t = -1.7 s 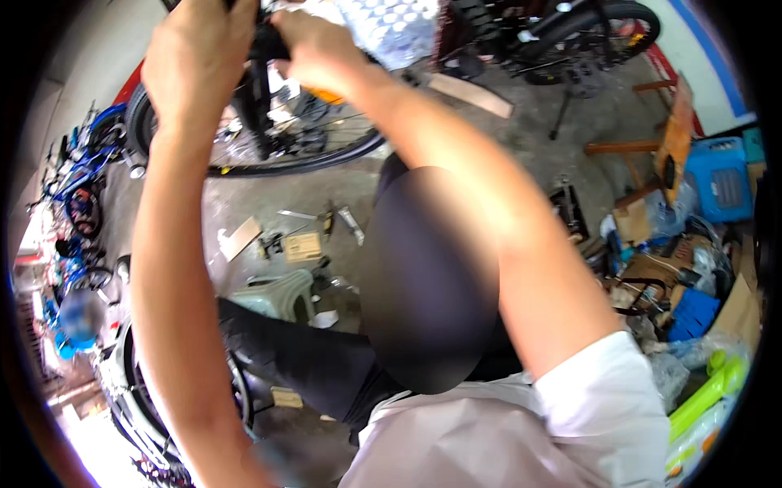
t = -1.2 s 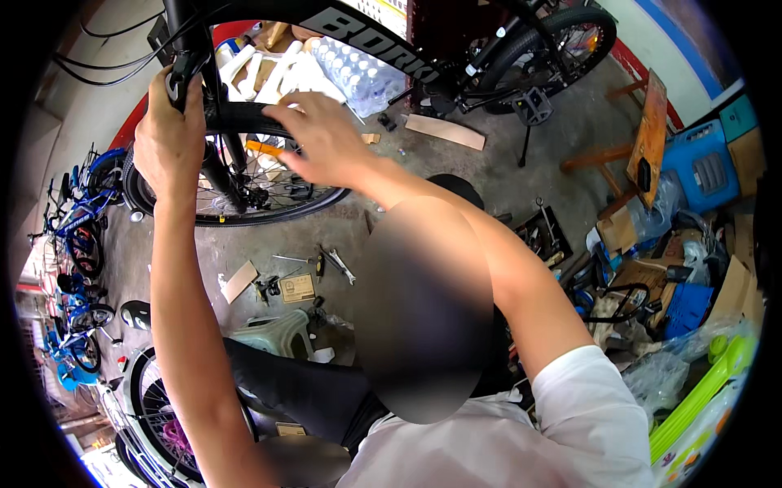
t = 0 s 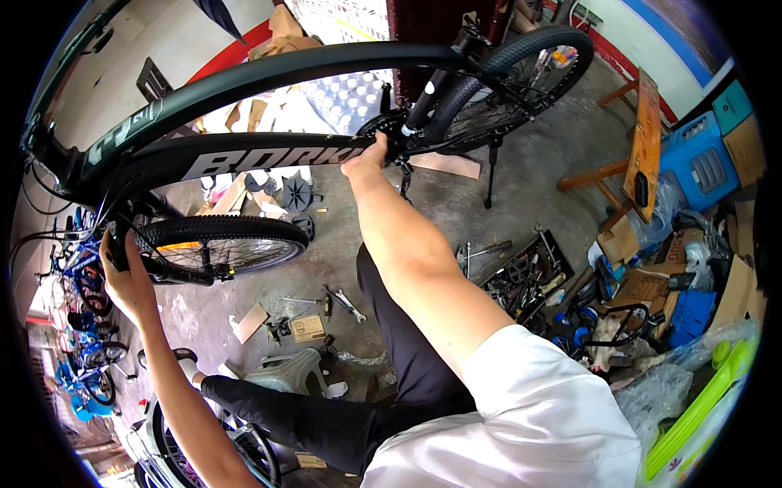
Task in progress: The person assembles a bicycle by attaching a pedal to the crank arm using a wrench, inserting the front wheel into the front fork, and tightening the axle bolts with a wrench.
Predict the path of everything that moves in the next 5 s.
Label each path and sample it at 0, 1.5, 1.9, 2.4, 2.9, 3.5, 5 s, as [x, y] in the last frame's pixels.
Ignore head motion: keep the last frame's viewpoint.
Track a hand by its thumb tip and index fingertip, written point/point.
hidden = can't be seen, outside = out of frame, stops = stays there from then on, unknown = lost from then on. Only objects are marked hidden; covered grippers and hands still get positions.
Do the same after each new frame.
black mountain bicycle: [263, 159] [262, 134] [281, 110] [370, 62] [414, 50] [385, 59] [365, 104]
metal wrench: [340, 300] [340, 300] [340, 300] [340, 300] [340, 300] [343, 285] [306, 259]
left hand: [126, 235]/[111, 228] [150, 202]/[131, 193] [173, 177]/[151, 167] [262, 105]/[234, 115] [340, 60]/[318, 46] [334, 297]/[334, 300] [273, 277]/[282, 273]
right hand: [378, 129]/[362, 136] [187, 221]/[188, 187] [238, 195]/[236, 168] [279, 157]/[287, 131] [364, 134]/[365, 100] [357, 111]/[370, 75] [319, 139]/[318, 103]

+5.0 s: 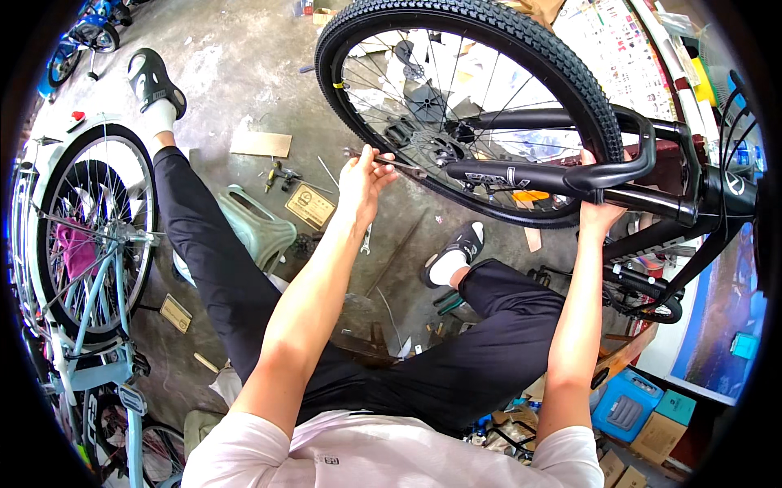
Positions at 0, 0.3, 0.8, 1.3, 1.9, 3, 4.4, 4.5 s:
metal wrench: [389, 161] [401, 159] [407, 158] [408, 135] [402, 168] [437, 173] [422, 166] [420, 164]
left hand: [367, 147]/[376, 153] [378, 144]/[389, 151] [386, 141]/[396, 149] [417, 134]/[412, 139] [374, 160]/[386, 161] [424, 170]/[427, 174] [391, 146]/[391, 156] [390, 142]/[390, 150]

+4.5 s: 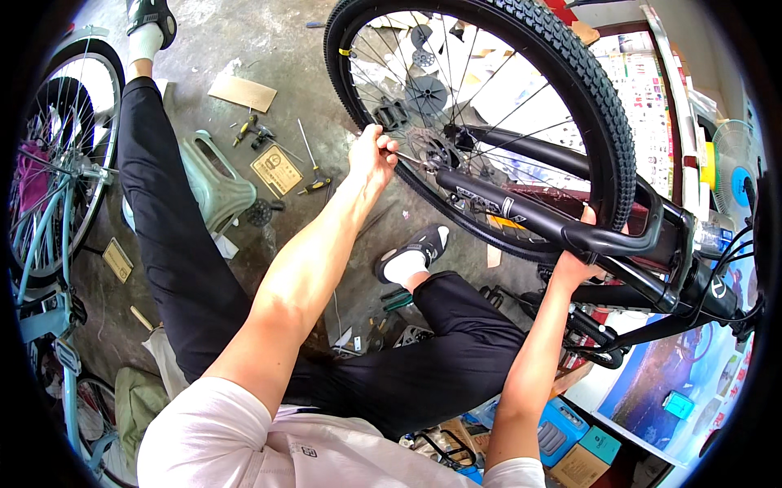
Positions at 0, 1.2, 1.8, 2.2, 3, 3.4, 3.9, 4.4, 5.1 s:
black mountain bicycle: [623, 268] [627, 264] [632, 272] [624, 288] [632, 300] [610, 286] [620, 282] [626, 288] [626, 296]
metal wrench: [403, 155] [411, 133] outside [393, 9] [265, 329] [197, 208] [327, 121] [422, 132] [410, 141]
left hand: [380, 125]/[378, 133] [415, 112]/[408, 126] outside outside [268, 285]/[287, 254] [218, 193]/[216, 191] [325, 128]/[329, 110] [425, 143]/[426, 129] [400, 147]/[404, 135]
right hand: [588, 209]/[612, 211] [587, 206]/[615, 209] [575, 210]/[614, 212] [544, 232]/[591, 238] [562, 250]/[587, 235] [554, 245]/[576, 234] [566, 245]/[596, 232] [569, 252]/[598, 239] [574, 259]/[596, 245]

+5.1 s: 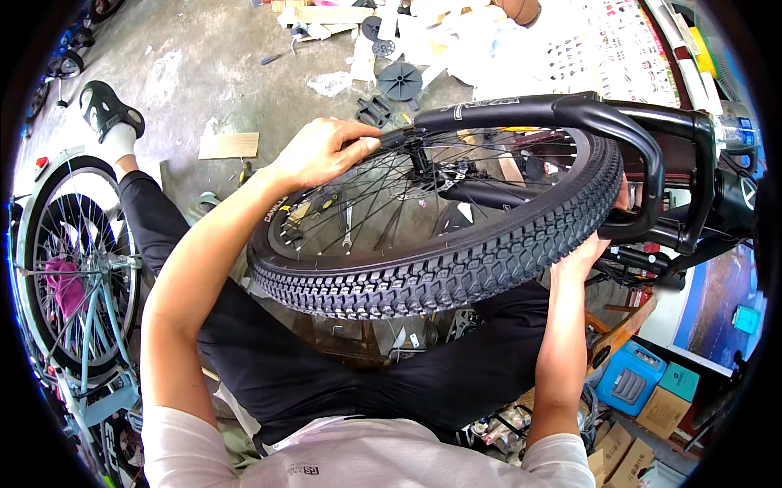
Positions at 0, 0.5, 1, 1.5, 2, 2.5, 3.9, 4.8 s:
black mountain bicycle: [660, 226] [661, 199] [658, 220] [655, 220] [667, 221] [653, 214] [658, 208] [659, 217]
metal wrench: [381, 137] [393, 130] [351, 122] [395, 131] [387, 123] [383, 128] [388, 133] [381, 118]
left hand: [371, 147]/[375, 133] [384, 129]/[390, 122] [336, 141]/[333, 141] [378, 141]/[361, 143] [375, 135]/[374, 129] [355, 145]/[345, 141] [350, 148]/[347, 149] [365, 137]/[361, 130]
right hand: [590, 200]/[613, 176] [581, 206]/[615, 185] [580, 191]/[618, 176] [588, 195]/[611, 175] [600, 196]/[633, 181] [590, 188]/[615, 167] [592, 187]/[620, 165] [585, 203]/[617, 177]

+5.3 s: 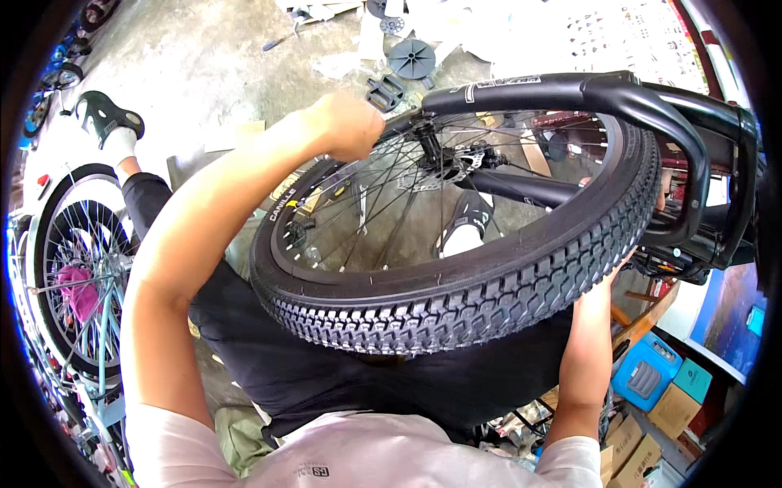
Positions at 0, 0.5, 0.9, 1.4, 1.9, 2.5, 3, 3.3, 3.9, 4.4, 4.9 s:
black mountain bicycle: [684, 232] [663, 234] [666, 232] [670, 214] [666, 196] [668, 187] [666, 171] [666, 167] [664, 182] [668, 178] [672, 182]
metal wrench: [397, 117] [401, 128] [400, 123] [402, 117] [402, 117] [393, 96] [410, 100] [415, 93] [412, 104] [398, 108] [391, 117]
left hand: [361, 143]/[353, 137] [376, 146]/[378, 136] [364, 151]/[360, 150] [374, 147]/[366, 149] [393, 136]/[373, 134] [380, 117]/[361, 116] [379, 117]/[376, 113] [386, 120]/[385, 116] [384, 128]/[380, 125] [384, 128]/[366, 122] [377, 127]/[364, 122]
right hand: [614, 203]/[645, 172] [603, 217]/[626, 192] [610, 217]/[636, 186] [609, 191]/[640, 166] [617, 171]/[638, 145] [621, 163]/[642, 136] [609, 153]/[628, 125] [608, 151]/[627, 123] [608, 163]/[626, 132] [614, 162]/[631, 132] [620, 169]/[635, 140]

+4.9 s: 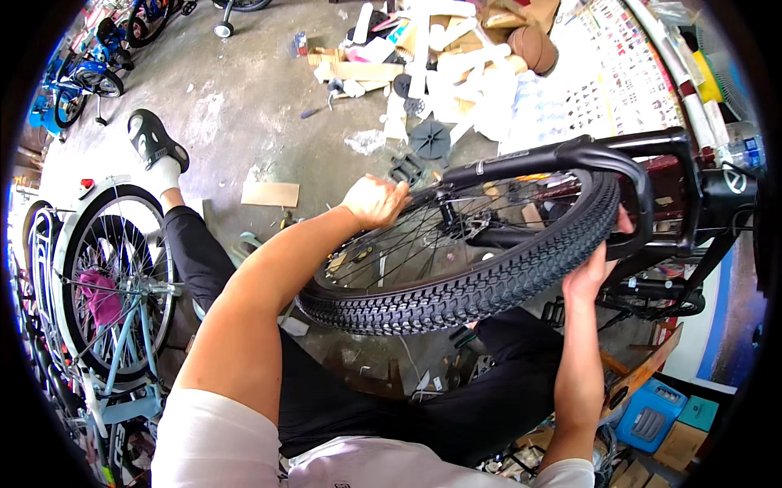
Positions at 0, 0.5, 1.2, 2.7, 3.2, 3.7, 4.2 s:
black mountain bicycle: [645, 234] [640, 225] [640, 216] [637, 219] [626, 212] [642, 231] [638, 220]
metal wrench: [418, 194] [401, 170] [414, 190] [406, 190] [399, 191] [415, 191] [413, 188]
left hand: [406, 202]/[395, 196] [394, 182]/[387, 177] [408, 202]/[389, 206] [402, 197]/[384, 201] [397, 197]/[380, 202] [407, 201]/[391, 205] [396, 200]/[390, 194]
right hand: [598, 232]/[615, 205] [591, 219]/[606, 194] [598, 215]/[603, 192] [570, 211]/[598, 187] [570, 205]/[593, 186] [589, 216]/[605, 196] [583, 211]/[601, 192]

